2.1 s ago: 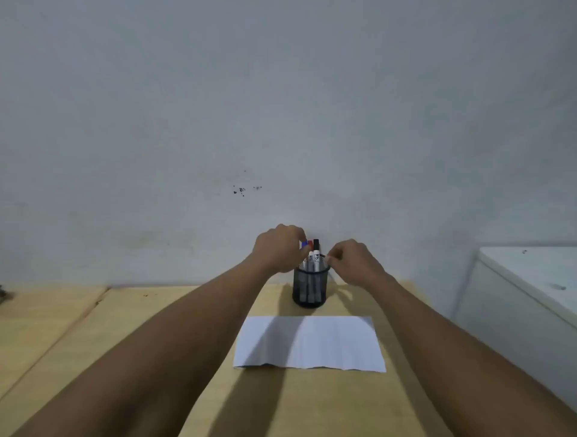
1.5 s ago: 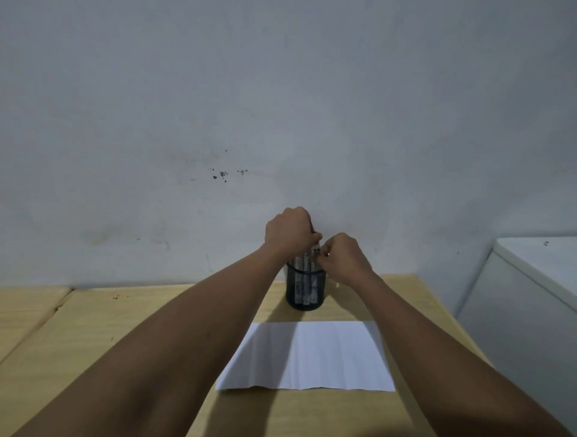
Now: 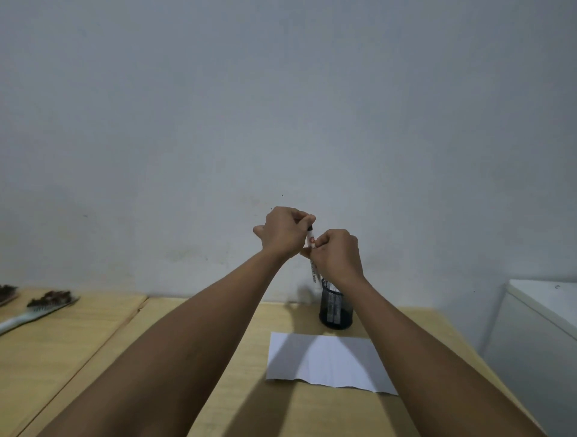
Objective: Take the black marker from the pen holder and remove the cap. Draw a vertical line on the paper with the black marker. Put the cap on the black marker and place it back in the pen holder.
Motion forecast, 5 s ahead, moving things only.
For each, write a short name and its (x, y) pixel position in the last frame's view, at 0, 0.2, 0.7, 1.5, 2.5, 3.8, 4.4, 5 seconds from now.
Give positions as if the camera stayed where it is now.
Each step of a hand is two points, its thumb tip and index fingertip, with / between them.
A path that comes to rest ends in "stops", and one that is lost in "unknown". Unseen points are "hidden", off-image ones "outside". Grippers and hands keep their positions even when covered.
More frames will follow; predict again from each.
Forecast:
black marker: (314, 257) (315, 268) (300, 288) (296, 298) (297, 309) (329, 279) (354, 232) (349, 225)
black marker cap: (309, 227) (294, 221) (282, 261) (264, 317) (264, 317) hidden (311, 247) (323, 232)
left hand: (309, 214)/(312, 223) (297, 210)/(296, 218) (270, 300)/(268, 303) (274, 351)/(264, 335) (270, 363)/(275, 342) (271, 308)/(269, 313) (307, 253)/(312, 243) (330, 231)/(328, 224)
right hand: (302, 250)/(316, 256) (302, 261)/(312, 263) (298, 276)/(303, 268) (280, 303)/(281, 312) (278, 318)/(280, 326) (313, 280)/(310, 290) (332, 229)/(323, 243) (345, 230)/(355, 233)

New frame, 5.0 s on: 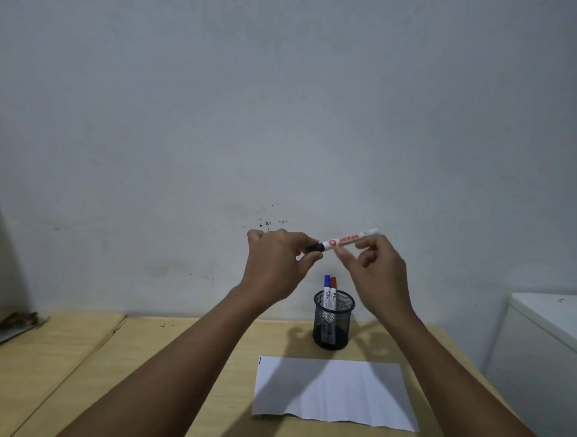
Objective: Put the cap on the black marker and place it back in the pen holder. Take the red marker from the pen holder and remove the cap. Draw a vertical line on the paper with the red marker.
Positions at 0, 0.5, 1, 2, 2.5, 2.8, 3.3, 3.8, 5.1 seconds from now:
black marker: (344, 241) (347, 279) (340, 303) (336, 308) stops
black marker cap: (316, 248) (353, 253) (342, 278) stops
red marker: (333, 310) (333, 310) (333, 312) (330, 239) (320, 250) (322, 278) (323, 305) (294, 330) (289, 337)
red marker cap: (334, 282) (334, 282) (324, 267) (298, 229) (274, 241) (266, 268) (256, 309) (247, 344) (247, 344)
left hand: (323, 246)/(321, 238) (340, 268)/(338, 259) (334, 279)/(336, 278) (296, 223)/(296, 222) (272, 232)/(275, 238) (256, 297)/(256, 294) (250, 342)/(249, 321) (266, 385)/(264, 366) (258, 391)/(263, 373)
right hand: (340, 245)/(351, 247) (347, 267)/(356, 240) (344, 282)/(341, 269) (339, 244)/(341, 239) (300, 253)/(300, 242) (305, 283)/(308, 273) (308, 308)/(308, 306) (269, 338)/(270, 335) (263, 351)/(268, 360)

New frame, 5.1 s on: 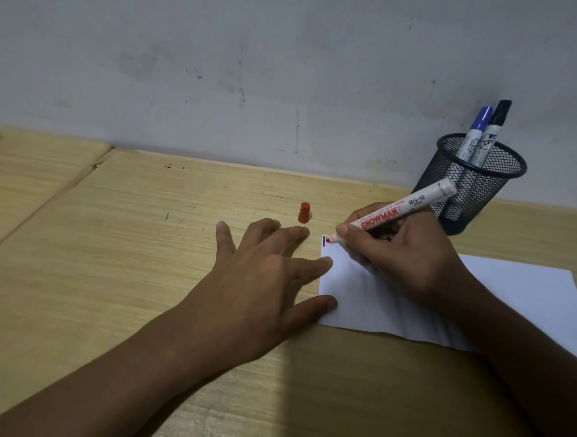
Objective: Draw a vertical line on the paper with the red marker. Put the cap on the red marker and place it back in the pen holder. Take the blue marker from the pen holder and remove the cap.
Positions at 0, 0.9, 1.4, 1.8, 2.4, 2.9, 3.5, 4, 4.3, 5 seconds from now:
red marker: (393, 211) (490, 167) outside hidden outside outside (511, 165) (492, 162) stops
red marker cap: (305, 212) (305, 212) (544, 90) outside outside outside (508, 119) (505, 119) (503, 119) (498, 119)
blue marker: (463, 159) (463, 159) (463, 159) (463, 159) (463, 159) (463, 159) (494, 152) outside hidden outside
blue marker cap: (482, 118) (482, 118) (482, 118) (482, 118) (482, 118) (482, 118) (479, 108) outside outside (300, 177)
left hand: (336, 295)/(334, 259) (319, 205)/(308, 183) (536, 111)/(542, 94) outside outside (519, 115)/(496, 82) (496, 106)/(492, 74) outside outside (311, 175)/(306, 170)
right hand: (337, 226)/(350, 243) (414, 169)/(407, 178) outside outside outside outside (510, 119)/(522, 80) outside outside (483, 141)/(491, 106)

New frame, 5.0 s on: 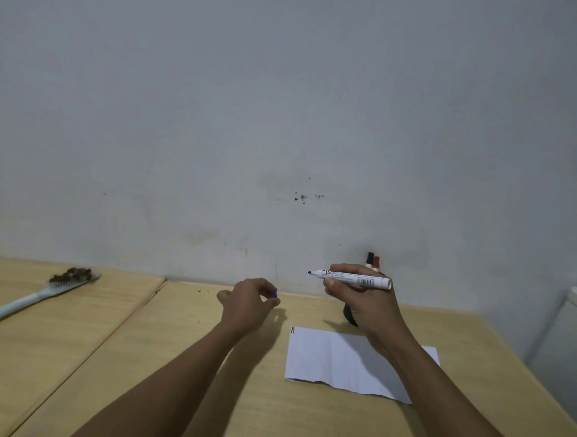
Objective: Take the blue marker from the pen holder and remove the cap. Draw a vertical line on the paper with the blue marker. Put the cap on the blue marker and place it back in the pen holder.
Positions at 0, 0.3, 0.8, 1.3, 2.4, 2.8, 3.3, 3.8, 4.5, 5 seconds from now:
blue marker: (351, 278) (350, 290) (324, 307) (323, 310) (322, 310) (326, 309) (349, 282) (387, 254) (401, 230) (392, 237)
blue marker cap: (274, 295) (273, 314) (273, 314) (273, 314) (273, 314) (273, 314) (273, 314) (321, 259) (356, 243) (395, 217)
left hand: (279, 294)/(276, 291) (275, 311)/(274, 312) (300, 349)/(297, 334) (294, 354)/(295, 344) (293, 355)/(293, 348) (292, 355)/(293, 346) (289, 316)/(276, 298) (322, 264)/(323, 256) (360, 247)/(359, 234) (373, 245)/(368, 218)
right hand: (330, 281)/(333, 269) (329, 295)/(332, 282) (304, 311)/(302, 310) (301, 318)/(301, 321) (300, 322)/(304, 330) (302, 321)/(305, 325) (326, 282)/(323, 285) (357, 251)/(351, 256) (376, 224)/(369, 245) (386, 229)/(390, 216)

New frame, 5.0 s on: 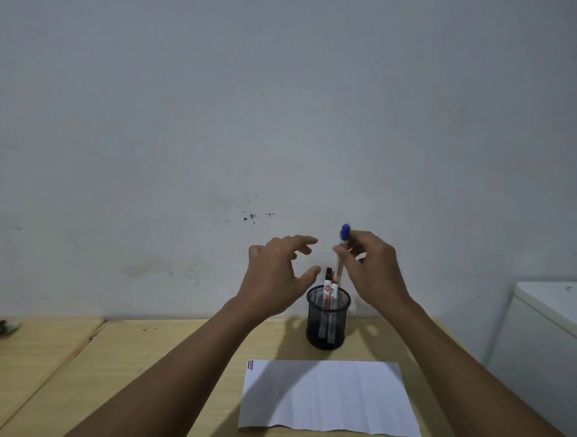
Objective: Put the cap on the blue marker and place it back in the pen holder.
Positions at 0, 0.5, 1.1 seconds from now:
blue marker: (342, 255) (342, 287) (335, 302)
blue marker cap: (345, 232) (344, 262) (335, 275)
left hand: (322, 265)/(317, 236) (333, 317)/(324, 277) (331, 313)/(321, 284)
right hand: (337, 246)/(340, 231) (337, 276)/(340, 254) (334, 278)/(336, 257)

